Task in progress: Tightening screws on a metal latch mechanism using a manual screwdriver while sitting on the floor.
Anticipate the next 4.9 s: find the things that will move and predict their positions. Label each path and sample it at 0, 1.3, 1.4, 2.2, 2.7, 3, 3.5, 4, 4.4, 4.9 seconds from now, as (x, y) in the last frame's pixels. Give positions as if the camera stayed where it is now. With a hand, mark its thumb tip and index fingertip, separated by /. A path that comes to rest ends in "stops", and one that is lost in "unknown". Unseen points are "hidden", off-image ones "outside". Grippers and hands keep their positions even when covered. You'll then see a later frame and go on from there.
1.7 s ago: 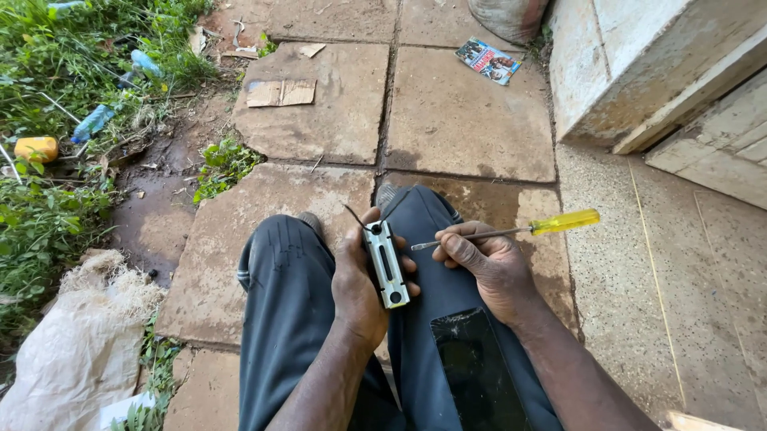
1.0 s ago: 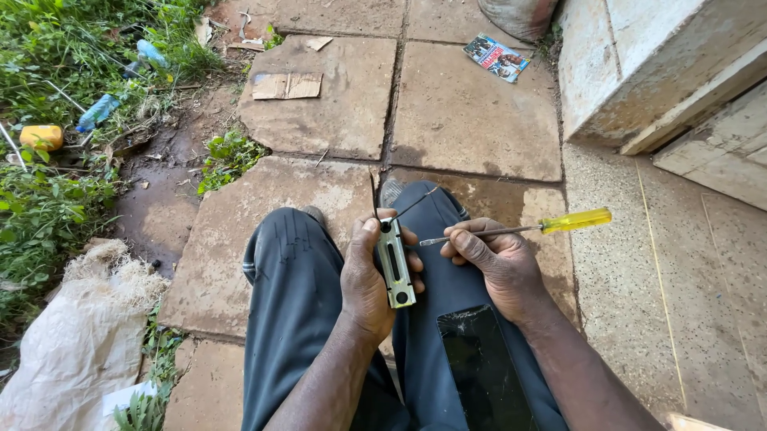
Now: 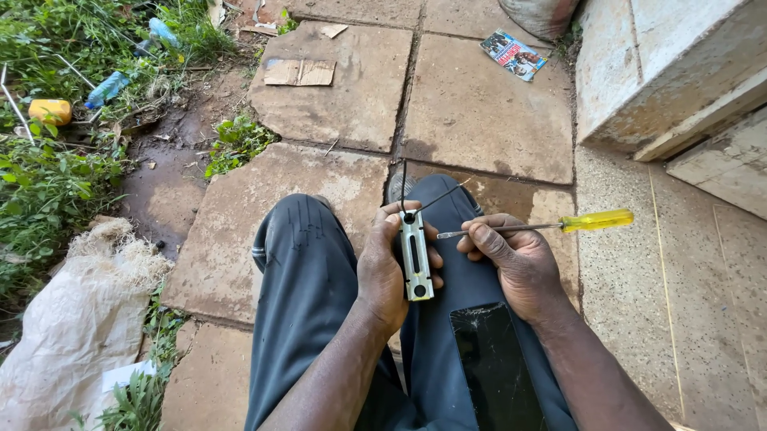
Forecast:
left hand: (390, 216)/(413, 203) (375, 206)/(414, 205) (373, 206)/(414, 205) (366, 207)/(416, 205) (362, 208)/(416, 205) (361, 208)/(416, 206) (362, 209)/(416, 206) (363, 208)/(417, 207) (362, 208)/(417, 207) (377, 210)/(415, 208)

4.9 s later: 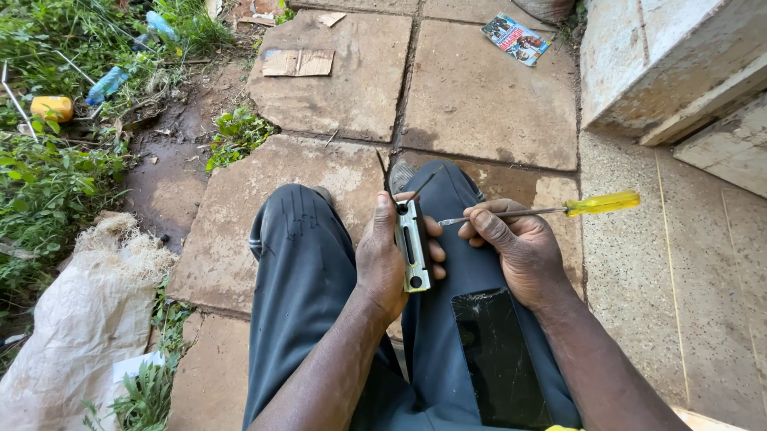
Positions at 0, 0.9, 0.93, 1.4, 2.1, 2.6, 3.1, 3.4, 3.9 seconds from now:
left hand: (375, 199)/(414, 196) (378, 200)/(404, 190) (378, 200)/(405, 190) (385, 203)/(408, 196) (397, 213)/(409, 184) (400, 208)/(410, 194) (398, 208)/(412, 193) (396, 212)/(414, 191) (407, 213)/(429, 197)

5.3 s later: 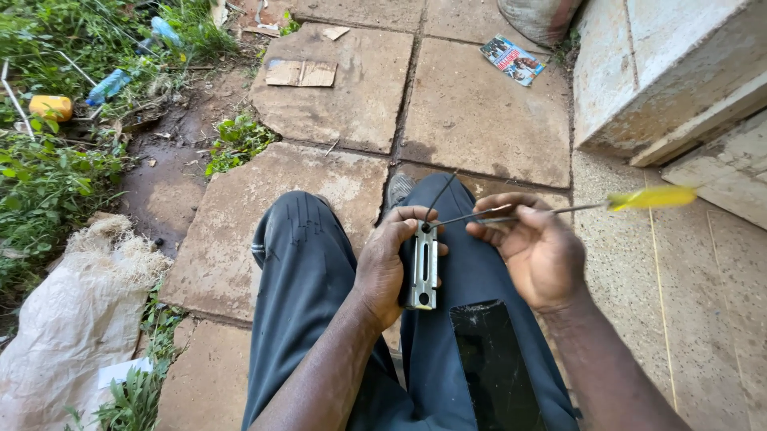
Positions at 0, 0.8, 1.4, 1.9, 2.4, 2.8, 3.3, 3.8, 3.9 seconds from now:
slotted metal latch mechanism with two wires: (424, 265) (429, 270) (431, 272) (429, 270) (430, 272) (429, 267) (405, 242) (410, 236) (413, 238)
yellow-handled flathead screwdriver: (587, 207) (448, 165) (437, 165) (443, 157) (425, 164) (447, 151) (454, 150) (415, 174) (411, 175)
left hand: (415, 224)/(433, 214) (423, 228)/(430, 226) (429, 228)/(433, 227) (427, 228)/(430, 227) (427, 229)/(430, 227) (424, 226)/(429, 220) (381, 209)/(393, 196) (383, 202)/(397, 185) (391, 204)/(403, 184)
right hand: (522, 202)/(498, 193) (451, 216)/(432, 210) (444, 207)/(433, 214) (445, 191)/(436, 210) (433, 196)/(434, 219) (447, 190)/(438, 205) (448, 185)/(433, 192) (418, 209)/(415, 204) (421, 211)/(412, 209)

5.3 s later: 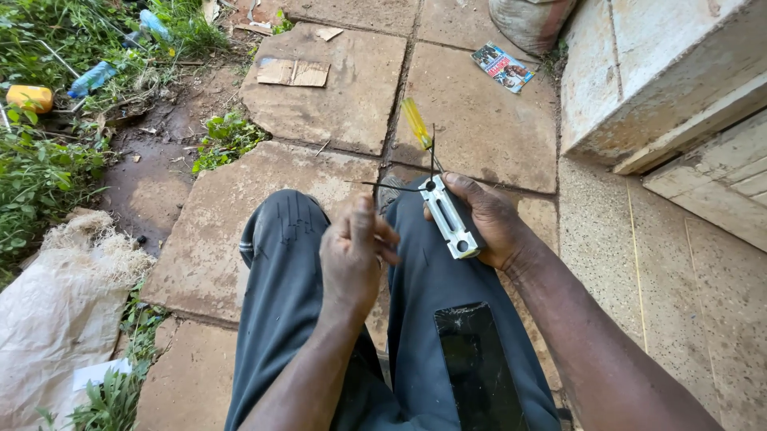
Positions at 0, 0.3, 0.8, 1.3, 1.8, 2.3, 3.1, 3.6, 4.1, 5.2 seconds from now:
slotted metal latch mechanism with two wires: (448, 218) (445, 222) (443, 223) (448, 221) (453, 217) (452, 222) (449, 221) (451, 224) (452, 226) (418, 282)
yellow-handled flathead screwdriver: (434, 157) (428, 158) (427, 161) (432, 160) (438, 158) (429, 165) (428, 166) (433, 162) (452, 157) (490, 184)
left hand: (371, 202)/(397, 235) (406, 209)/(419, 185) (401, 203)/(418, 197) (399, 204)/(406, 198) (384, 212)/(373, 179) (408, 205)/(402, 186) (410, 204)/(398, 197) (371, 191)/(401, 182) (399, 217)/(411, 202) (385, 260)/(425, 271)
right hand: (449, 177)/(443, 194) (444, 180)/(442, 198) (441, 182)/(440, 203) (448, 178)/(445, 198) (454, 177)/(448, 195) (451, 181)/(444, 199) (448, 182)/(439, 203) (454, 183)/(441, 199) (469, 183)/(440, 177) (467, 251)/(464, 230)

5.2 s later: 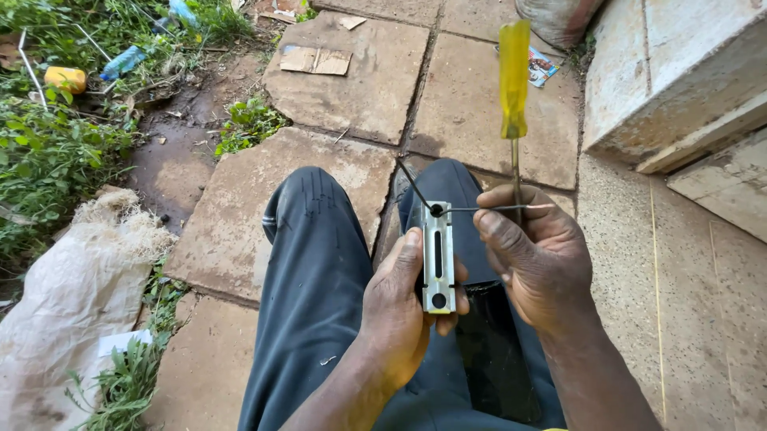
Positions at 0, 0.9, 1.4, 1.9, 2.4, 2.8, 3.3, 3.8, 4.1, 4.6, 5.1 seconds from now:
slotted metal latch mechanism with two wires: (437, 256) (443, 281) (440, 286) (440, 287) (433, 288) (428, 286) (417, 286) (412, 296) (416, 298) (418, 303) (421, 306)
yellow-handled flathead screwdriver: (515, 158) (520, 189) (526, 193) (595, 193) (607, 202) (620, 209) (632, 338) (545, 389) (538, 386) (532, 396) (530, 402)
left hand: (406, 233)/(445, 246) (410, 256)/(446, 268) (410, 260)/(445, 272) (409, 262)/(446, 276) (401, 260)/(446, 274) (395, 253)/(441, 272) (387, 256)/(423, 266) (366, 255)/(426, 262) (366, 256)/(427, 267) (373, 260)/(430, 270) (378, 262)/(435, 272)
right hand: (488, 225)/(486, 205) (501, 246)/(488, 222) (505, 244)/(493, 224) (581, 226)/(552, 200) (604, 224)/(561, 214) (610, 223)/(574, 227) (530, 326)/(546, 281) (463, 344)/(471, 330) (457, 341)/(475, 330) (447, 332)/(480, 342) (449, 331)/(478, 344)

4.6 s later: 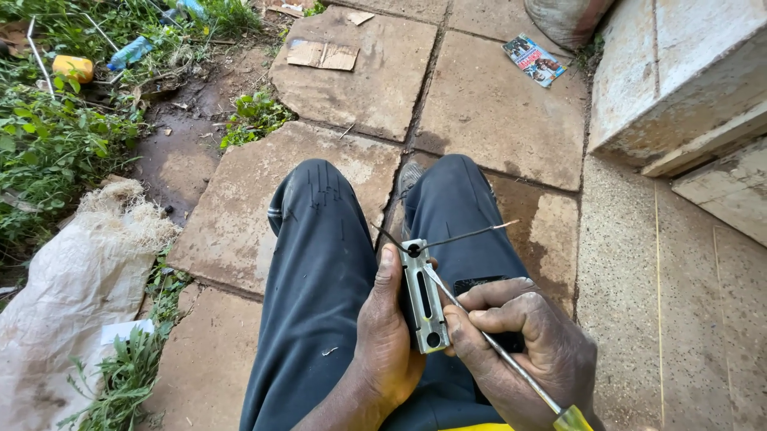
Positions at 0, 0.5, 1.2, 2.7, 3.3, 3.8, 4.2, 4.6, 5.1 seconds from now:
slotted metal latch mechanism with two wires: (423, 296) (426, 298) (404, 285) (409, 288) (412, 289) (408, 287) (412, 287) (406, 287) (401, 286)
yellow-handled flathead screwdriver: (536, 388) (533, 394) (531, 417) (514, 418) (526, 427) (535, 423) (519, 425) (533, 426) (506, 425)
left hand: (379, 251)/(436, 264) (385, 254)/(440, 266) (358, 248)/(417, 253) (360, 256)/(414, 258) (367, 256)/(418, 260) (361, 254)/(415, 256) (364, 256)/(420, 259) (360, 253)/(421, 258) (352, 250)/(421, 253)
right hand: (452, 324)/(485, 334) (454, 323)/(483, 336) (474, 373)/(503, 384) (455, 366)/(465, 361) (459, 361)/(471, 361) (472, 363)/(484, 364) (458, 366)/(468, 363) (473, 367)/(485, 370) (448, 378)/(460, 374)

